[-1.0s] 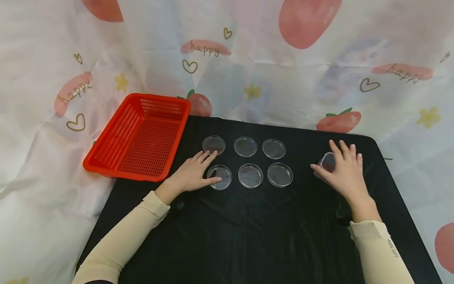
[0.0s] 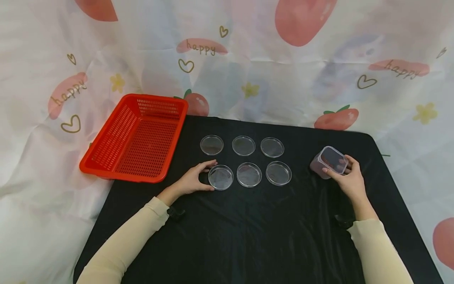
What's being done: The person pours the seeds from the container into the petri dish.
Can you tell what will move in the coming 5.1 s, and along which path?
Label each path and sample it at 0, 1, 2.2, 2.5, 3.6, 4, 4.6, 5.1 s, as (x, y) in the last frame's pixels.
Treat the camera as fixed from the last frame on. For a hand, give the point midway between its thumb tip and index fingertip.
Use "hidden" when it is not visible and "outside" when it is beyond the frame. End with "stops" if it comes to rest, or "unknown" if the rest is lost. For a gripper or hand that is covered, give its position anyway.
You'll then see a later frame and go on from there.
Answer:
clear plastic seed container: (329, 163) (252, 154) (230, 158) (229, 158) (224, 156) (223, 155) (224, 156) (245, 146)
right hand: (343, 161) (264, 153) (238, 158) (238, 157) (231, 157) (230, 157) (232, 156) (256, 145)

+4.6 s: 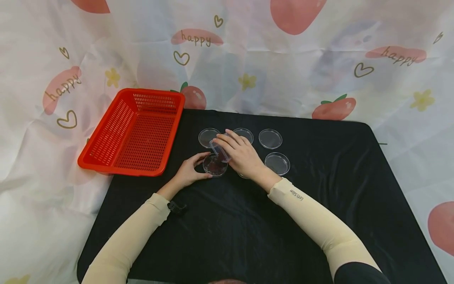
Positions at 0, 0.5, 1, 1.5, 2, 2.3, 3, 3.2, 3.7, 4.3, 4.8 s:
clear plastic seed container: (222, 149) (243, 138) (261, 140) (264, 148) (258, 152) (257, 154) (257, 151) (257, 151) (257, 149) (282, 143) (308, 144)
left hand: (219, 164) (226, 163) (258, 168) (259, 164) (258, 163) (258, 163) (258, 162) (258, 163) (258, 162) (257, 160) (287, 163)
right hand: (230, 149) (254, 137) (272, 139) (274, 148) (268, 152) (266, 153) (264, 154) (264, 154) (265, 152) (293, 143) (321, 142)

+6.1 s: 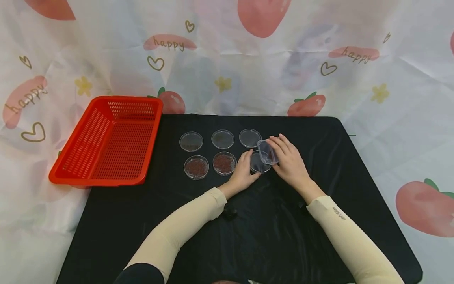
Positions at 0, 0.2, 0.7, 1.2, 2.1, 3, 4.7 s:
clear plastic seed container: (269, 151) (268, 152) (266, 150) (265, 146) (290, 137) hidden (294, 146)
clear petri dish lid: (191, 142) (191, 142) (191, 142) (191, 142) (191, 142) (191, 141) (196, 164)
left hand: (264, 161) (264, 160) (264, 160) (263, 160) (255, 153) (184, 134) (193, 156)
right hand: (278, 151) (278, 151) (274, 153) (271, 154) (301, 136) unknown

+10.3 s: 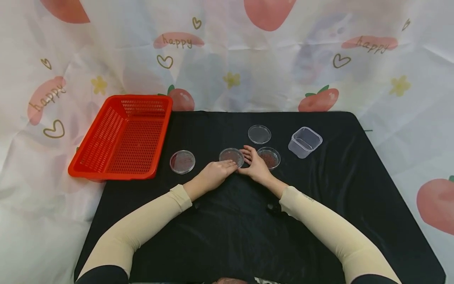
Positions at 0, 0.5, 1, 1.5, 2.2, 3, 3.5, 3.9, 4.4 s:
clear petri dish base: (232, 160) (231, 160) (222, 156) stops
clear petri dish lid: (231, 158) (231, 158) (222, 155) stops
clear petri dish lid: (260, 134) (260, 134) (260, 134) (260, 134) (261, 137) (245, 135) (268, 149) (270, 156) hidden
left hand: (243, 169) (242, 170) (233, 167) (247, 138) (258, 133) (250, 128) (281, 154) (285, 167) unknown
right hand: (249, 158) (248, 158) (269, 152) (288, 155) (283, 159) stops

